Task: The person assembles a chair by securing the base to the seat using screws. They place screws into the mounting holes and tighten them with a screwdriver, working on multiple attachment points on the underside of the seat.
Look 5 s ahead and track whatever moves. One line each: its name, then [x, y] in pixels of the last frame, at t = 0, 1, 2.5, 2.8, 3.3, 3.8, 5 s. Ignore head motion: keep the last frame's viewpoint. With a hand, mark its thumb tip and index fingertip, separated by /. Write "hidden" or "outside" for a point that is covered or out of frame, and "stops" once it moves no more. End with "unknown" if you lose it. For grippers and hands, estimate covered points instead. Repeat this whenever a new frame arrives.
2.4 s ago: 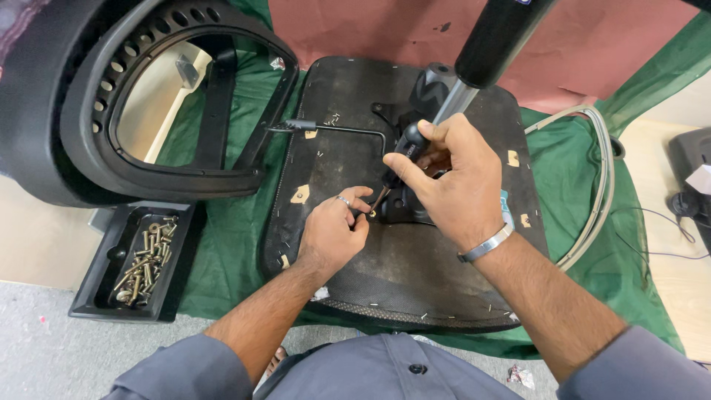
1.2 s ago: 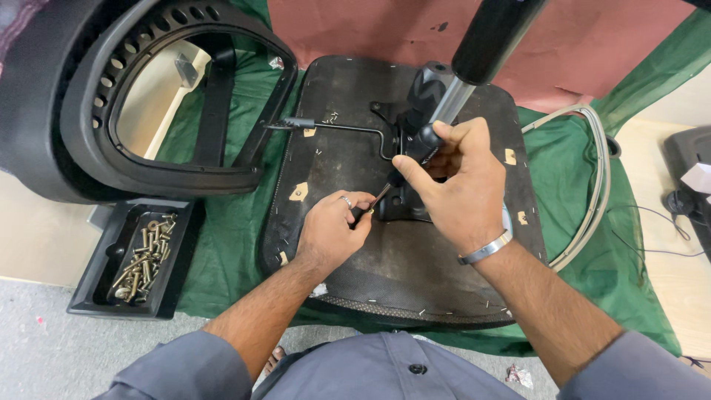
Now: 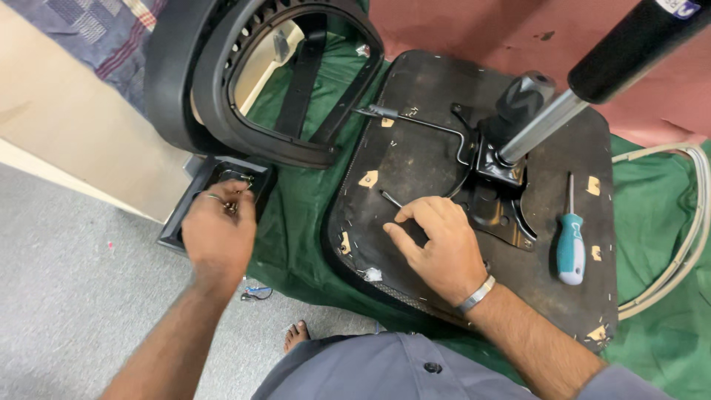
black-handled screwdriver: [416, 220] [411, 215] [574, 251] [685, 261] [692, 265] [707, 255] outside
silver metal screw: hidden [248, 185] [445, 212] [523, 218] [566, 225] [575, 234] [576, 237]
left hand: [247, 191]/[243, 185] [247, 193]/[247, 190] [438, 226]/[448, 208] [521, 229]/[521, 214] [566, 220]/[573, 212] [563, 241]/[574, 219] [578, 246]/[572, 234]
right hand: [391, 230]/[404, 220] [388, 220]/[402, 216] [587, 271]/[610, 256] [696, 262]/outside [696, 267]/outside [691, 249]/outside outside

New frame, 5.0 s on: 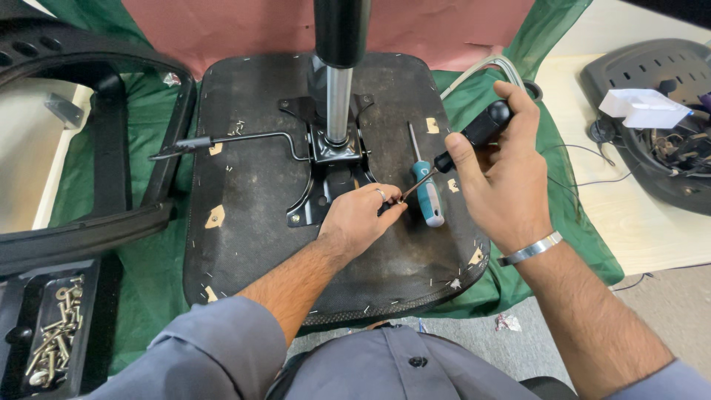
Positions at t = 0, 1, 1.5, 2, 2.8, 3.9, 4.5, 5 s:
black-handled screwdriver: [457, 151] [440, 147] [441, 148] [445, 145] [444, 142] [426, 142] [435, 143] [426, 144]
right hand: [453, 140]/[502, 86] [446, 137]/[469, 83] [441, 130]/[479, 97] [450, 133]/[493, 108] [449, 131]/[496, 103] [421, 135]/[461, 102] [438, 135]/[484, 113] [422, 136]/[469, 112]

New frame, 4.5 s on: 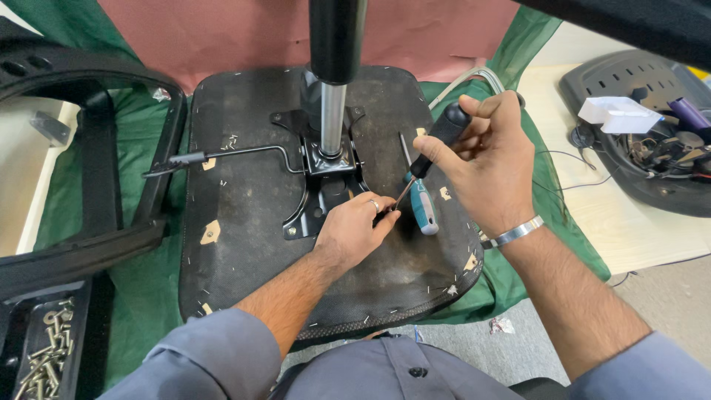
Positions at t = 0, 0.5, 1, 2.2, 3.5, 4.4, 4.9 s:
right hand: [431, 147]/[474, 126] [416, 150]/[461, 125] [420, 146]/[463, 121] [426, 154]/[464, 127] [421, 147]/[471, 123] stops

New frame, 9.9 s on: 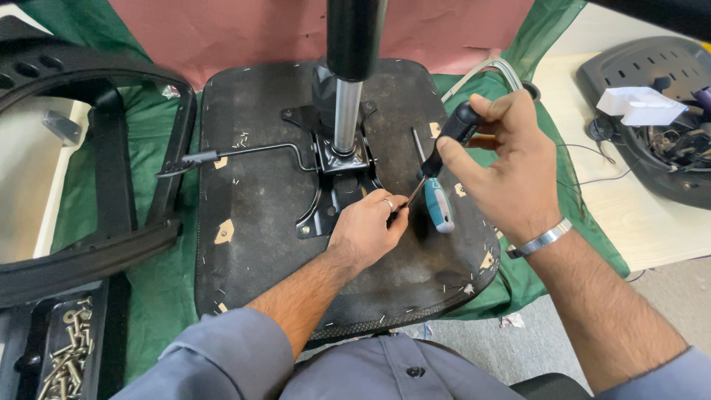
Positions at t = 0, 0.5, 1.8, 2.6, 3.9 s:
right hand: [444, 143]/[483, 119] [427, 141]/[479, 117] [434, 141]/[479, 122] [440, 157]/[467, 131] [430, 146]/[473, 123]

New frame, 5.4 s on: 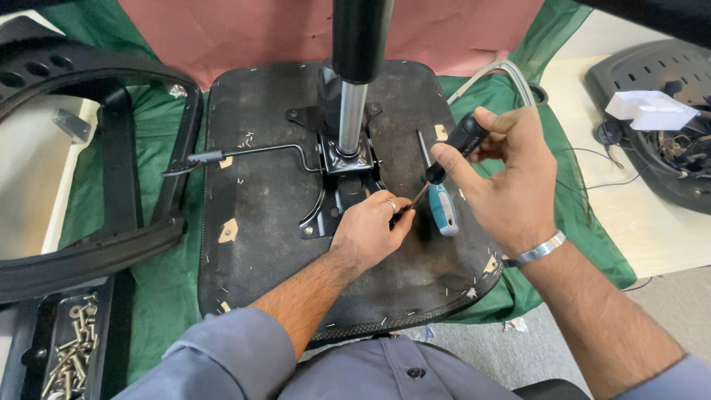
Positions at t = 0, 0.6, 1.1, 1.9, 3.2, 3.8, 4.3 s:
right hand: [441, 149]/[486, 127] [435, 137]/[478, 122] [434, 138]/[480, 130] [438, 144]/[482, 137] [450, 149]/[484, 128] [430, 152]/[475, 139] [443, 159]/[474, 136]

